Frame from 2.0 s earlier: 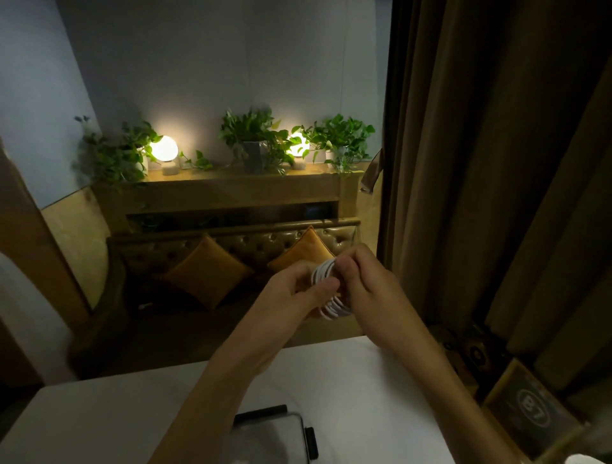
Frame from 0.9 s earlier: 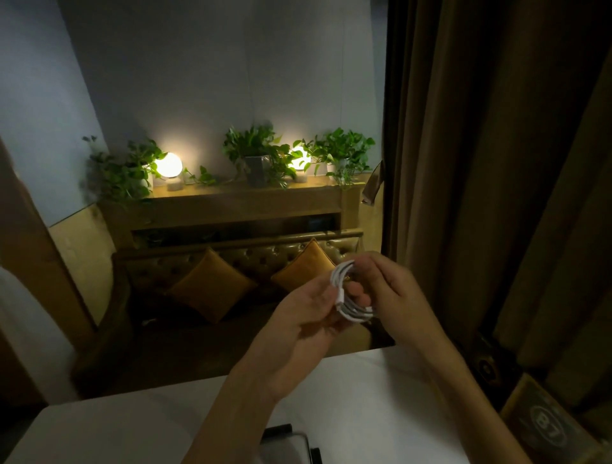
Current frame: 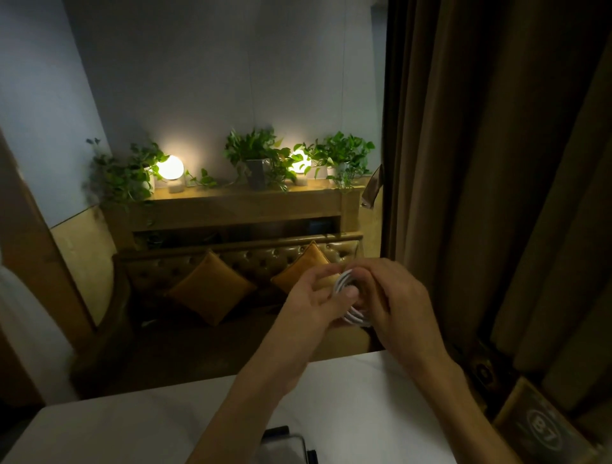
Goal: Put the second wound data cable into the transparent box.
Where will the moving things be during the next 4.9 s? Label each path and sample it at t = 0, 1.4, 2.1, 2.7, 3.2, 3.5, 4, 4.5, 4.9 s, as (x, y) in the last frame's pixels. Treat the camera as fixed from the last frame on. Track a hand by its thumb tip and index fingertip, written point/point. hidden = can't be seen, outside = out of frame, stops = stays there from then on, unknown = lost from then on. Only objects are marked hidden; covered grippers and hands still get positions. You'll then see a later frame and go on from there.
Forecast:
coiled white data cable: (353, 298) (352, 304) (349, 314) (356, 307) (351, 304) (339, 313) (336, 322) (334, 334) (347, 321)
left hand: (359, 293)/(348, 267) (360, 302)/(339, 284) (347, 295)/(348, 284) (322, 310)/(329, 305) (333, 315)/(341, 311) (327, 320)/(339, 311) (318, 313)/(327, 301) (327, 329)/(331, 302) (334, 319)/(323, 301)
right hand: (351, 280)/(345, 270) (354, 276)/(341, 276) (352, 289)/(336, 285) (361, 278)/(346, 278) (359, 275)/(345, 274) (344, 288)/(330, 291) (342, 296)/(332, 291) (341, 303)/(324, 307) (356, 297)/(341, 297)

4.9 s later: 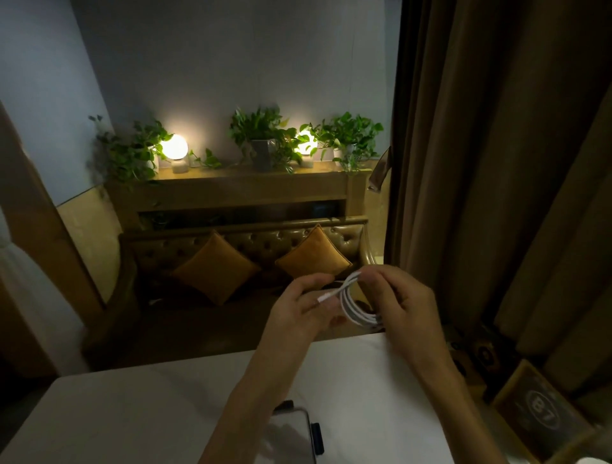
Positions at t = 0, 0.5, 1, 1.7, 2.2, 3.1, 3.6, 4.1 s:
coiled white data cable: (360, 298) (351, 296) (346, 320) (299, 360) (157, 396) outside outside outside
left hand: (347, 296)/(336, 279) (317, 288)/(320, 285) (334, 284)/(341, 298) (283, 335)/(302, 343) (96, 345)/(156, 341) outside outside outside
right hand: (369, 275)/(353, 275) (359, 268)/(341, 267) (343, 284)/(329, 286) (283, 324)/(277, 325) (160, 351)/(127, 350) outside outside outside/(16, 366)

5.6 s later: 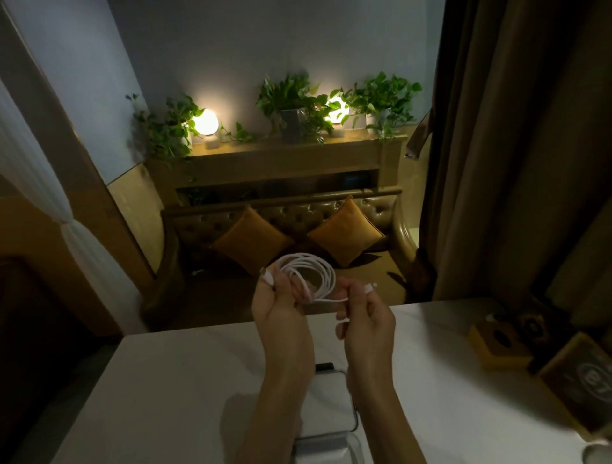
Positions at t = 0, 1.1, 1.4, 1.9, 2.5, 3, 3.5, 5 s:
coiled white data cable: (306, 277) (356, 304) (352, 301) (361, 306) (368, 309) (352, 314) (349, 310) outside
transparent box: (323, 452) (323, 452) (323, 452) (323, 452) (323, 452) (323, 452) (323, 452) outside
left hand: (280, 271)/(296, 261) (349, 291)/(351, 286) (341, 289)/(344, 281) (351, 301)/(353, 292) (367, 297)/(372, 297) (352, 302)/(355, 298) (330, 298)/(340, 294) outside
right hand: (358, 282)/(335, 283) (362, 305)/(365, 287) (383, 295)/(385, 284) (365, 299)/(361, 295) (378, 300)/(375, 291) (366, 302)/(360, 293) (360, 305)/(350, 295) outside

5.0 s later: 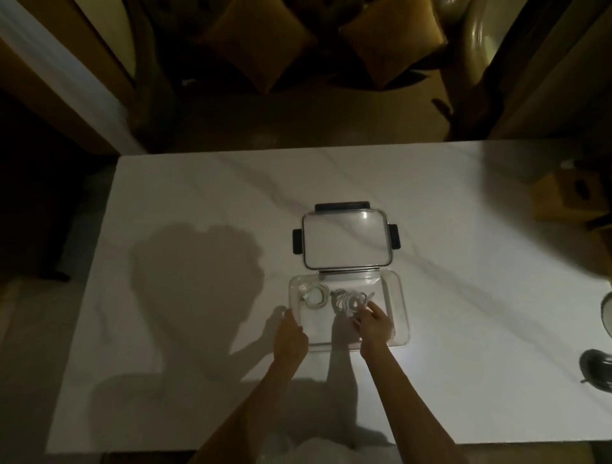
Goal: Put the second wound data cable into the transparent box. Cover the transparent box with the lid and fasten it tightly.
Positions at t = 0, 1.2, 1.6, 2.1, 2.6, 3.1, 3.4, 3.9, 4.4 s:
coiled white data cable: (351, 302) (342, 294) (342, 294) (342, 294) (342, 294) (342, 294) (342, 294) (342, 294) (337, 281)
clear lid with dark latches: (346, 239) (346, 234) (346, 239) (346, 221) (350, 309) (350, 313) (351, 315) (351, 314) (359, 289)
transparent box: (348, 309) (347, 318) (347, 318) (347, 318) (347, 318) (347, 318) (349, 321) (349, 318) (356, 294)
left hand: (296, 335)/(292, 318) (300, 232)/(290, 232) (296, 241)/(295, 241) (282, 221)/(284, 215) (291, 314)/(292, 301) (287, 316)/(292, 303) (289, 316)/(290, 303) (299, 317)/(299, 312) (323, 295)/(317, 301)
right hand: (357, 309)/(358, 307) (404, 229)/(408, 231) (390, 233)/(395, 232) (411, 215)/(401, 217) (406, 312)/(408, 297) (407, 321)/(410, 308) (408, 323)/(413, 310) (407, 318)/(402, 312) (404, 258)/(400, 241)

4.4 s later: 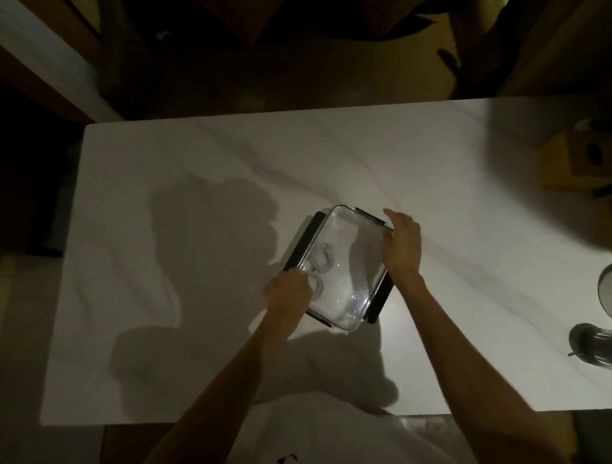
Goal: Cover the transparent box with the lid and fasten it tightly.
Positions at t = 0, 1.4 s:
clear lid with dark latches: (341, 267) (327, 236)
transparent box: (341, 270) (329, 242)
left hand: (303, 273)/(297, 279) (307, 275)/(306, 246)
right hand: (391, 233)/(387, 215) (355, 250)/(374, 224)

